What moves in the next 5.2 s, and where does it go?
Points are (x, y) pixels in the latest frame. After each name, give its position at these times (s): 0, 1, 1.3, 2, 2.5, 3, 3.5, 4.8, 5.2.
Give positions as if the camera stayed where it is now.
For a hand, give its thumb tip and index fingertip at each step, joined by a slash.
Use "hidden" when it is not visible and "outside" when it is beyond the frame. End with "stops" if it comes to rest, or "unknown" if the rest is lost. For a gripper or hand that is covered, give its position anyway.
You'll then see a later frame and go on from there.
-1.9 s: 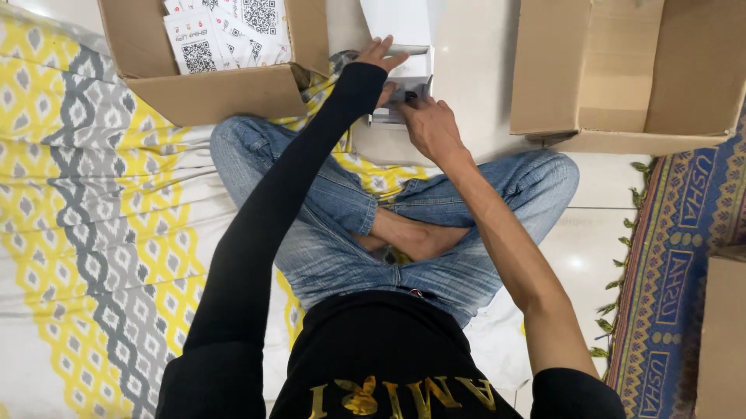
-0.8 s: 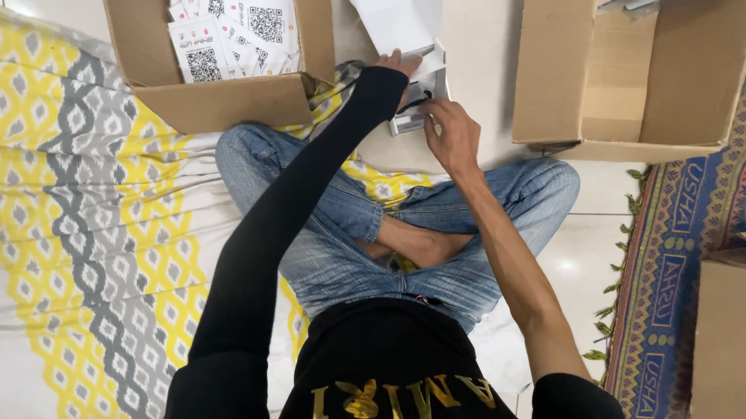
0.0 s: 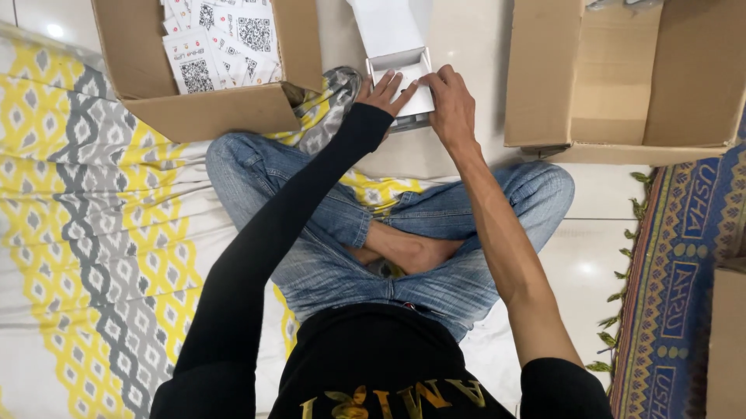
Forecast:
white product box: (400, 88) (403, 100) (404, 97) (412, 120) (404, 119) stops
plastic-wrapped QR device: hidden hidden hidden hidden outside (461, 212) (405, 115) (379, 114) (379, 114)
QR code card: (194, 68) (194, 68) (194, 68) (194, 68) (194, 68) (194, 68) (194, 68) (201, 55) (362, 138)
left hand: (382, 124)/(414, 81) (387, 132)/(406, 99) (395, 107)/(402, 69) (427, 112)/(431, 70) (672, 7)/outside (417, 230)/(444, 173) (377, 133)/(372, 94) (201, 52)/(189, 15) (365, 157)/(368, 149)
right hand: (436, 96)/(422, 77) (424, 132)/(414, 85) (425, 118)/(423, 84) (479, 76)/(498, 31) outside (494, 233)/(455, 187) (421, 159)/(424, 116) (268, 98)/(261, 88) (389, 135)/(390, 135)

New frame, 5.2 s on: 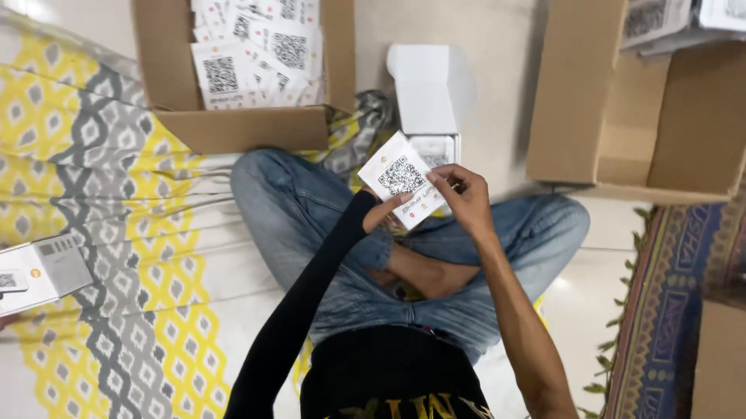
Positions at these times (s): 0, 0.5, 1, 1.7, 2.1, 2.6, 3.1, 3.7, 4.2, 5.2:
white product box: (434, 157) (430, 190) (442, 188) (445, 187) (435, 213) (434, 186) (430, 187) (434, 156) hidden hidden
white product box: (37, 274) (37, 274) (37, 274) (37, 274) (37, 274) (37, 274) (37, 274) (37, 274) (37, 274) (183, 300)
QR code card: (402, 179) (434, 192) (434, 192) hidden hidden hidden hidden hidden hidden hidden
left hand: (402, 198)/(403, 189) (403, 119)/(387, 113) (413, 184)/(416, 142) (426, 199)/(426, 158) (410, 221)/(428, 199) (431, 185)/(432, 150) (432, 196)/(435, 151) (418, 136)/(441, 132) (321, 197)/(333, 171) (198, 293)/(166, 291)
right hand: (431, 181)/(430, 180) (464, 147)/(481, 126) (470, 181)/(471, 153) (452, 220)/(468, 171) (452, 248)/(454, 197) (443, 221)/(458, 167) (450, 212)/(461, 160) (506, 153)/(466, 134) (380, 193)/(361, 176) (208, 274)/(207, 244)

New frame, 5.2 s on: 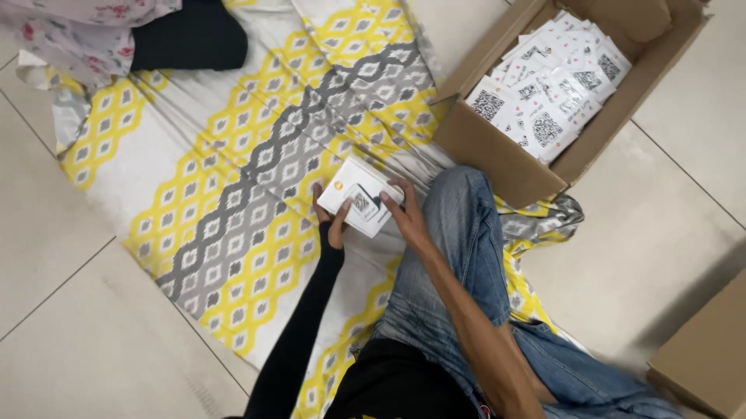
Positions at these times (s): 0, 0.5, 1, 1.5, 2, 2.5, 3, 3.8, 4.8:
white product box: (359, 198) (608, 300) (617, 308) (649, 309) (626, 289) (605, 282) (594, 274) (593, 276) (601, 291)
left hand: (349, 206)/(321, 187) (554, 328)/(596, 284) (545, 331)/(603, 313) (692, 243)/(704, 227) (561, 289)/(594, 273) (561, 281)/(595, 274) (568, 275)/(597, 272) (576, 276)/(592, 273) (587, 287)/(625, 272)
right hand: (384, 198)/(394, 181) (586, 320)/(582, 316) (545, 344)/(549, 328) (560, 320)/(588, 295) (580, 328)/(600, 310) (573, 320)/(581, 305) (563, 311)/(567, 295) (550, 313)/(573, 286) (609, 304)/(654, 279)

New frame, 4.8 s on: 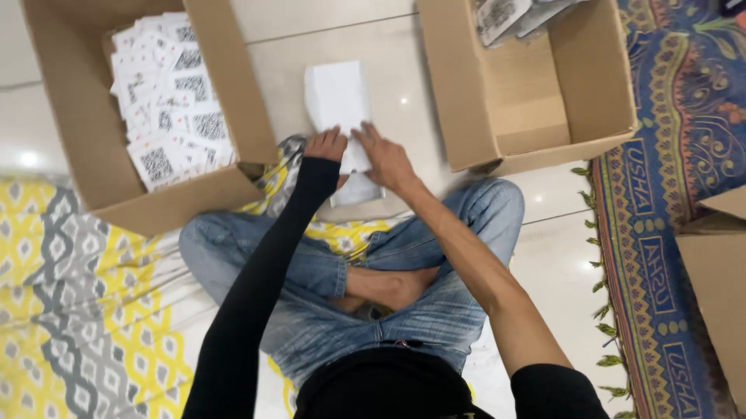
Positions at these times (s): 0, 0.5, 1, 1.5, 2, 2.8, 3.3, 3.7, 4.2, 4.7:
white product box: (352, 169) (358, 193) stops
plastic-wrapped QR device: outside outside outside (444, 264) (366, 338) (353, 203) (342, 181) (341, 164) (328, 199) (307, 206)
left hand: (346, 176)/(344, 141) (454, 99)/(450, 76) (560, 4)/outside (421, 243)/(423, 234) (358, 298)/(360, 295) (353, 237)/(334, 193) (344, 225)/(333, 187) (345, 199)/(337, 168) (326, 229)/(327, 210) (158, 163)/(150, 140)
right hand: (365, 171)/(353, 126) (520, 26)/(523, 8) outside (456, 246)/(452, 223) (380, 305)/(379, 302) (376, 231)/(371, 193) (369, 215)/(360, 190) (363, 195)/(359, 164) (355, 219)/(347, 184) (210, 237)/(200, 231)

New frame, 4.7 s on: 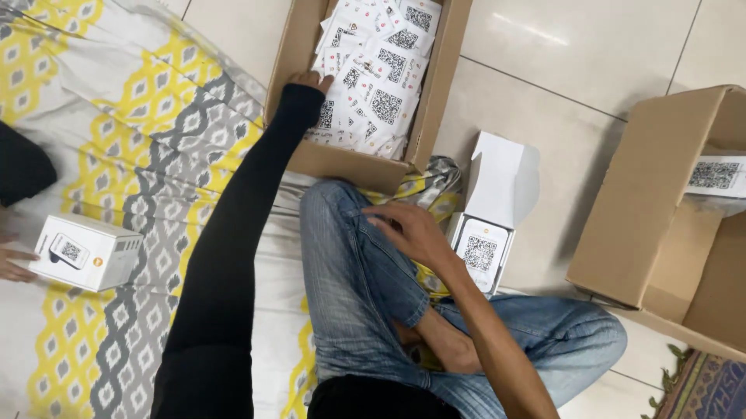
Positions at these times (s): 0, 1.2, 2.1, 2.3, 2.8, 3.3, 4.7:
white product box: (478, 253) (478, 253) (507, 260) (500, 241) (502, 247) (590, 105) hidden
white product box: (87, 253) (87, 253) (87, 253) (87, 253) (87, 253) (87, 253) (280, 318)
QR code card: (323, 113) (478, 246) hidden hidden hidden hidden hidden
left hand: (318, 102)/(327, 80) (460, 230)/(446, 220) (467, 268)/(483, 222) (452, 231)/(486, 219) (450, 275)/(448, 240) (466, 229)/(484, 189) (266, 348)/(254, 322)
right hand: (372, 221)/(365, 209) (496, 236)/(522, 231) (500, 285)/(539, 242) (518, 271)/(522, 235) (493, 295)/(516, 269) (486, 252)/(508, 215) (258, 334)/(260, 278)

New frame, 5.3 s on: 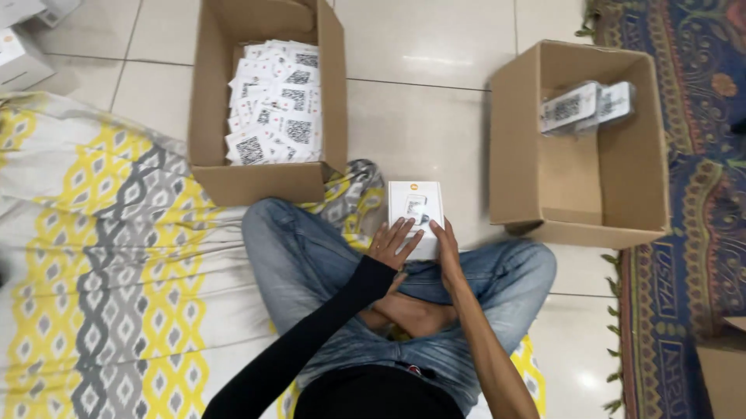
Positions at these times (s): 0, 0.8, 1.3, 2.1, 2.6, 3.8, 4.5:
white product box: (415, 216) (423, 202) (424, 203) (416, 202) (419, 206) (416, 219) (416, 236)
left hand: (405, 273)/(421, 232) (404, 234)/(414, 226) (418, 219)/(411, 211) (408, 226)/(414, 210) (409, 223)/(415, 207) (413, 225)/(423, 194) (567, 186)/(587, 160)
right hand: (434, 225)/(435, 213) (456, 241)/(449, 227) (419, 263)/(421, 237) (413, 251)/(413, 225) (418, 259)/(420, 231) (434, 227)/(434, 185) (594, 110)/(604, 101)

